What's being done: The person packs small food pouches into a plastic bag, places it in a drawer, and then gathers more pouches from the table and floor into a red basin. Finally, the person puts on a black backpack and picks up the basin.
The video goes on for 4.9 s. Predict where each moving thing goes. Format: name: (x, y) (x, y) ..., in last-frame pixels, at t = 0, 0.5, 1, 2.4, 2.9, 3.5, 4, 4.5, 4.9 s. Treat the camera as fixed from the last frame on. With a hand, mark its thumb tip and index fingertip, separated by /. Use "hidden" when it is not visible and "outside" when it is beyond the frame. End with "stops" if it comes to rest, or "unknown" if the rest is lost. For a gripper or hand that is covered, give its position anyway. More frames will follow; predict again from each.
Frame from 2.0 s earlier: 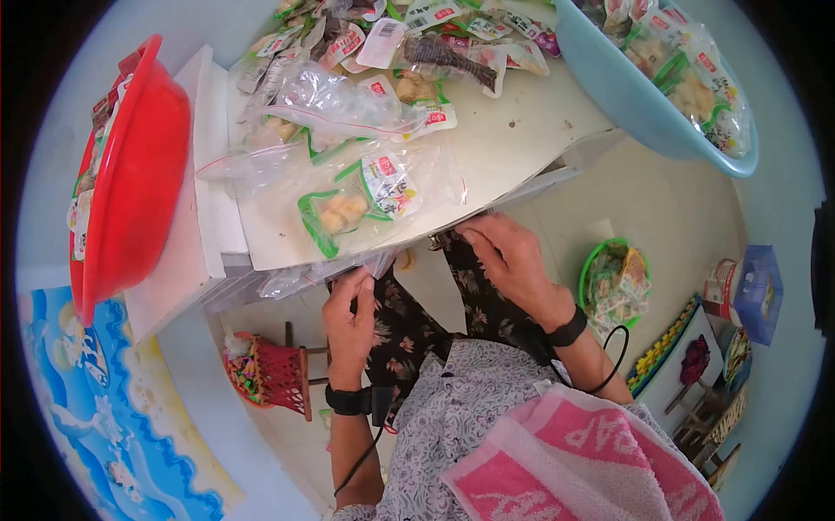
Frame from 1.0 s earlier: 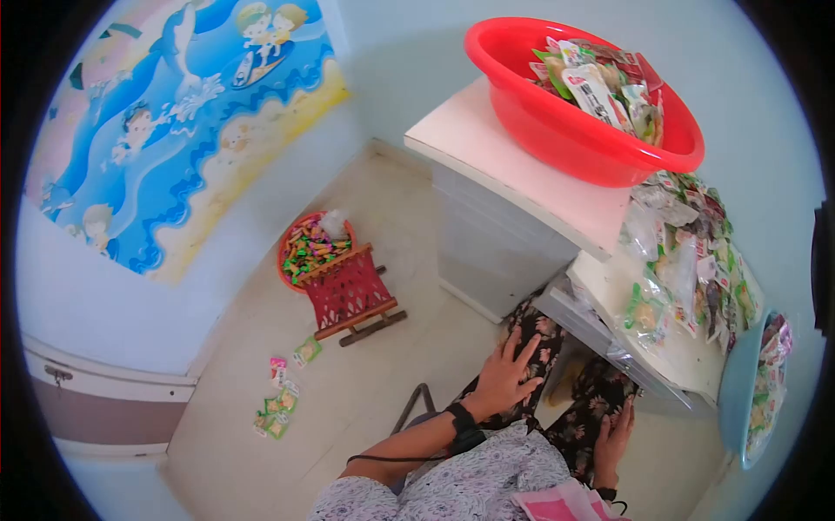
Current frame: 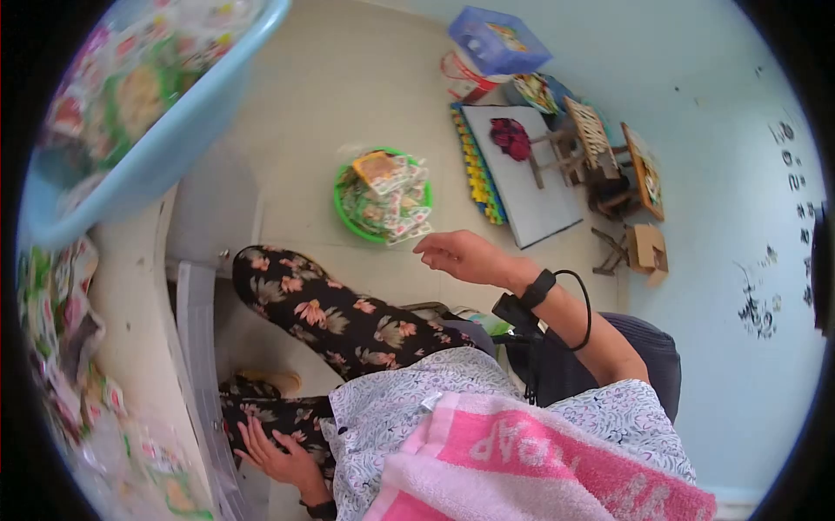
black zippered bag: (522, 349) (522, 349) (522, 349) (507, 361) (508, 368) (511, 373) stops
left hand: (269, 433)/(250, 418) (266, 404)/(259, 396) (268, 375)/(261, 370) (266, 381)/(257, 372) (267, 369)/(258, 365) (264, 369)/(255, 364) (260, 373)/(255, 367) stops
right hand: (428, 259)/(419, 251) (482, 275)/(478, 272) (492, 253)/(486, 253) (496, 387)/(522, 360) (506, 389)/(526, 384) (524, 372)/(529, 373) (511, 371)/(520, 372) (505, 395)/(521, 381) (506, 391)/(517, 383)

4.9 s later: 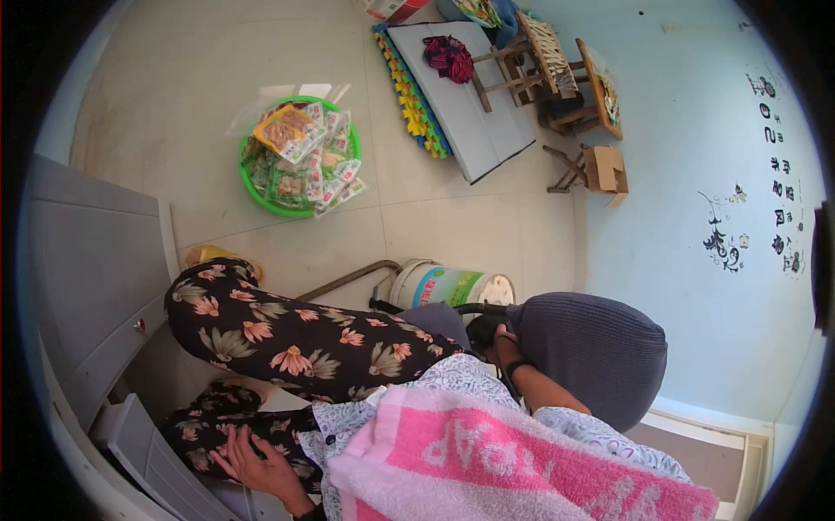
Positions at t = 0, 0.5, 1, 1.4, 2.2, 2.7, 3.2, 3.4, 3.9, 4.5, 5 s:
black zippered bag: (484, 332) (479, 333) (482, 331) (492, 337) (486, 323) (464, 316) outside outside outside outside outside
left hand: (251, 440)/(242, 430) (250, 440)/(242, 430) (251, 440)/(243, 431) (251, 442)/(244, 432) (256, 454)/(248, 445) (267, 462)/(257, 456) (279, 482)/(263, 475) outside/(261, 516) outside/(272, 504) outside/(317, 516) (366, 518)/(319, 516)
right hand: (487, 348)/(496, 337) (489, 326)/(490, 324) (486, 336)/(486, 331) (494, 342)/(497, 347) (501, 347)/(499, 337) (497, 314)/(486, 300) outside outside outside outside (394, 509)/outside

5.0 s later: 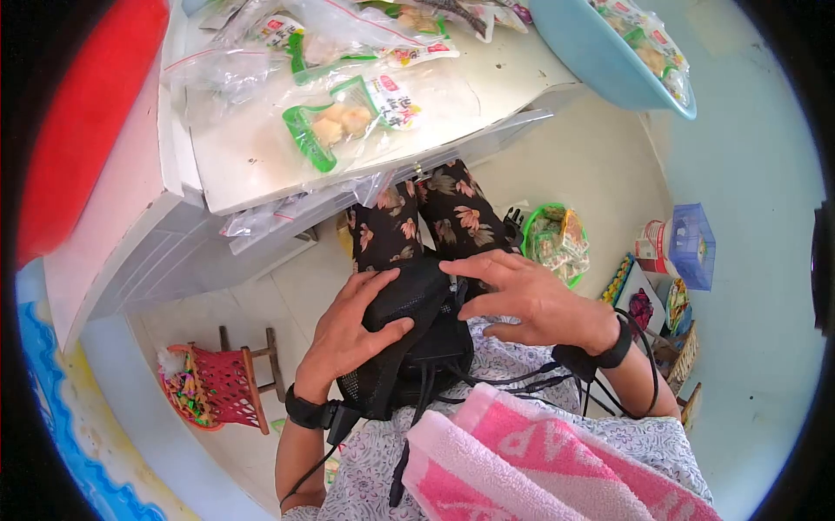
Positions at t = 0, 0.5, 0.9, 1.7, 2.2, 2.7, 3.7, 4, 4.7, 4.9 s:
black zippered bag: (412, 332) (386, 343) (385, 360) (438, 268) (454, 311) (480, 373) (342, 490) (251, 425) (240, 456) (258, 482)
left hand: (406, 326)/(393, 272) (378, 329)/(369, 256) (389, 322)/(406, 262) (310, 417)/(309, 408) (396, 452)/(380, 459) (415, 436)/(398, 426) (421, 441)/(386, 426) (418, 439)/(388, 425) (352, 503)/(348, 502) outside
right hand: (495, 328)/(473, 314) (457, 321)/(443, 317) (450, 328)/(426, 324) (517, 226)/(483, 230) (519, 277)/(495, 275) (546, 328)/(527, 339) (376, 499)/(339, 510) (240, 412)/(229, 424) (233, 425)/(220, 447) (228, 444)/(214, 472)

